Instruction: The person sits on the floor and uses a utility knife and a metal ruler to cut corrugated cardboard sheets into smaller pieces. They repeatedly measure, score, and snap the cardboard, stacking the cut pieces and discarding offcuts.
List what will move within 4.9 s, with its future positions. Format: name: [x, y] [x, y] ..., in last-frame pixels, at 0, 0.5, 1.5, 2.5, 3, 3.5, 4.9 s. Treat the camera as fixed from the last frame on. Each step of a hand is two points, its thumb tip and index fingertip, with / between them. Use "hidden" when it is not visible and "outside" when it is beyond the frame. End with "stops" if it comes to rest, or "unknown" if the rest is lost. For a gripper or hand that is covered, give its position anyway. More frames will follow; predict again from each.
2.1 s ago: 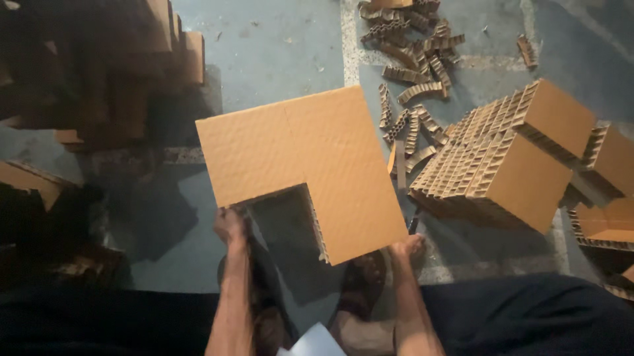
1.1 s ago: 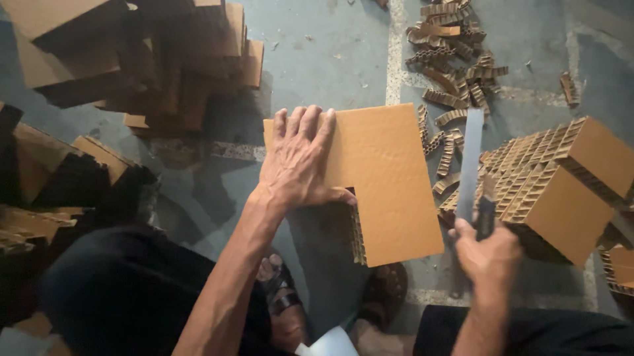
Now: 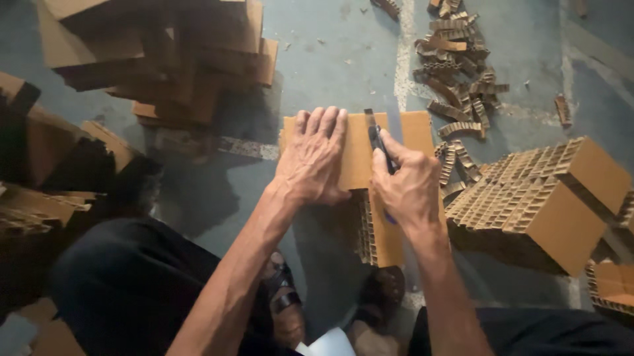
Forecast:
L-shaped honeycomb cardboard sheet: [371, 170] [368, 168] [376, 167] stops
metal ruler: [402, 183] [402, 183] [404, 185] [387, 201] [382, 188] stops
black and blue utility knife: [382, 160] [374, 148] [431, 260] [416, 287] [419, 274] stops
left hand: [345, 195]/[338, 110] [347, 193]/[339, 108] [358, 207]/[356, 113] [372, 213]/[361, 110] [372, 211]/[365, 113] [373, 212]/[362, 113] [376, 210]/[345, 106]
right hand: [378, 150]/[384, 129] [371, 144]/[374, 124] [411, 266]/[439, 252] [399, 291]/[410, 264] [395, 269]/[398, 244] stops

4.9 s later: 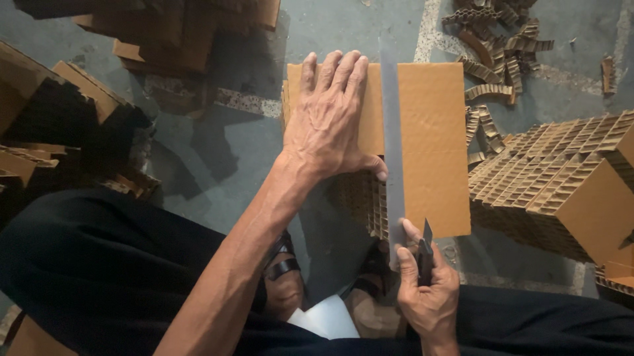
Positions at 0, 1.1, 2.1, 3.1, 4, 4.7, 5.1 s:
black and blue utility knife: [425, 261] [424, 261] [426, 263] [411, 263] [412, 127] [408, 115] [414, 135]
left hand: [383, 184]/[357, 57] [380, 184]/[375, 60] [380, 184]/[384, 75] [372, 185]/[373, 76] [371, 182]/[377, 81] [368, 179]/[379, 79] [367, 179]/[377, 81]
right hand: [400, 250]/[404, 224] [398, 250]/[404, 222] [399, 251]/[405, 222] [394, 248]/[398, 221] [409, 113]/[413, 85] [399, 87]/[396, 65] [406, 121]/[403, 97]

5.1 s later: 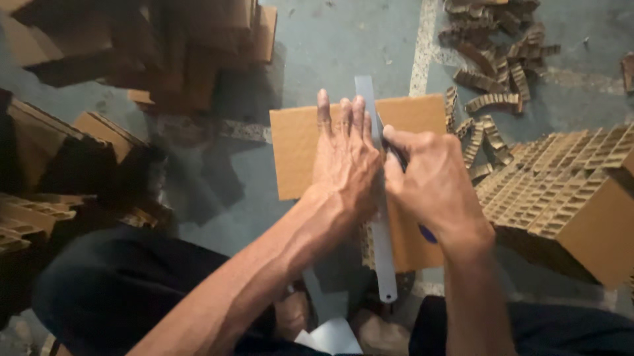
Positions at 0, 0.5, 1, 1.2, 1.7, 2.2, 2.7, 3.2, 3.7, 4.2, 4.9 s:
metal ruler: [376, 190] [378, 191] [381, 189] [417, 186] [426, 176] [421, 180] stops
black and blue utility knife: [403, 170] [428, 337] [434, 297] [469, 293] [437, 207] [395, 145] [401, 133] [419, 227] [426, 296] [413, 303] [409, 331]
left hand: [364, 211]/[366, 115] [371, 218]/[362, 110] [371, 217]/[358, 104] [351, 203]/[338, 96] [347, 193]/[340, 97] stops
right hand: [394, 158]/[391, 132] [424, 333]/[418, 298] [406, 278]/[419, 281] [439, 271]/[453, 275] [438, 201]/[450, 166] [386, 129]/[390, 101] [397, 120]/[387, 97] [412, 218]/[400, 194] [407, 293]/[408, 257] [403, 299]/[403, 267] [397, 314]/[405, 286]

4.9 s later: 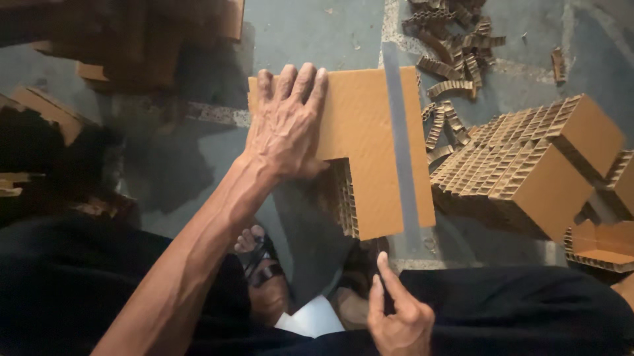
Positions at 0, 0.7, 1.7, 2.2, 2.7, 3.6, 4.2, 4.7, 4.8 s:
L-shaped honeycomb cardboard sheet: [355, 139] [355, 139] [352, 138] [356, 133] [363, 123] [352, 148] stops
metal ruler: [401, 146] [401, 146] [401, 146] [404, 148] [442, 146] [379, 149] [376, 147] stops
black and blue utility knife: [388, 292] [362, 129] [368, 154] [442, 249] [455, 274] [414, 253] [412, 251] stops
left hand: [325, 164]/[319, 67] [322, 166]/[317, 69] [319, 166]/[315, 67] [329, 177]/[313, 64] [354, 185]/[311, 58] [374, 177]/[340, 85] [372, 176]/[337, 84] [368, 177]/[350, 87] [368, 177]/[359, 91]
right hand: [377, 278]/[383, 251] [358, 120]/[366, 91] [365, 135]/[353, 130] [411, 237]/[442, 232] [433, 257]/[441, 241] [389, 233]/[393, 216] stops

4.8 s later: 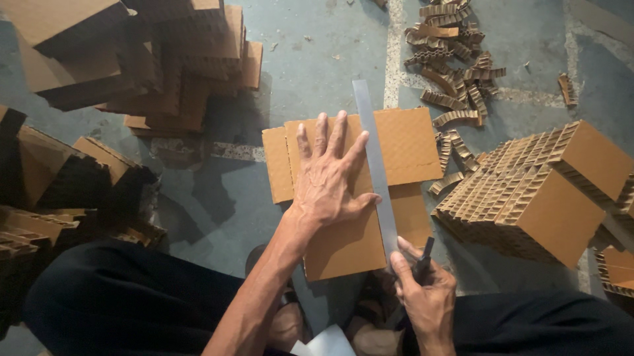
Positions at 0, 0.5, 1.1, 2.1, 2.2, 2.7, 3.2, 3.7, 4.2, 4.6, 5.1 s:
black and blue utility knife: [420, 274] [418, 275] [418, 274] [419, 272] [419, 271] [418, 271] [418, 270] [411, 199] [396, 154] [399, 159] [419, 217]
right hand: [395, 257]/[399, 241] [394, 258]/[398, 240] [394, 257]/[397, 239] [394, 257]/[396, 238] [393, 258]/[396, 238] [393, 259]/[396, 238] [393, 260]/[396, 240] [411, 195]/[419, 170] [386, 139]/[387, 123] [388, 143]/[386, 123] [406, 216]/[417, 203]

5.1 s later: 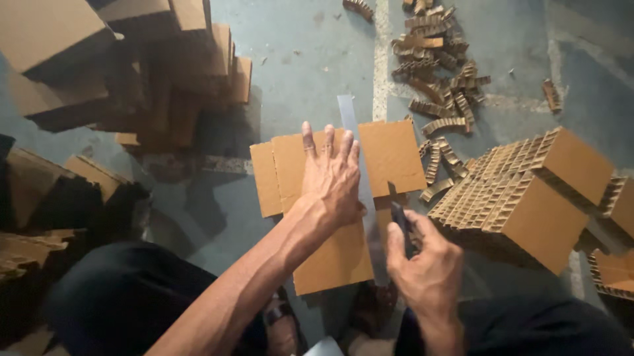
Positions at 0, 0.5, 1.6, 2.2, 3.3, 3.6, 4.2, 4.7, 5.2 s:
metal ruler: [364, 190] [390, 177] [387, 182] stops
black and blue utility knife: [403, 229] [429, 236] [381, 166] [394, 165] [422, 225] [367, 173] [366, 171] [368, 160] [380, 207]
left hand: [360, 216]/[352, 142] [367, 303]/[342, 195] [358, 314]/[345, 198] [350, 297]/[344, 197] [339, 288]/[344, 197] [344, 294]/[345, 199] [338, 282]/[346, 197] stops
right hand: [390, 229]/[401, 216] [403, 221]/[415, 210] [373, 152]/[371, 133] [378, 148]/[365, 140] [407, 208]/[402, 180] [359, 161]/[361, 136] [356, 157]/[355, 132] [357, 143]/[346, 128] [363, 187]/[357, 167]

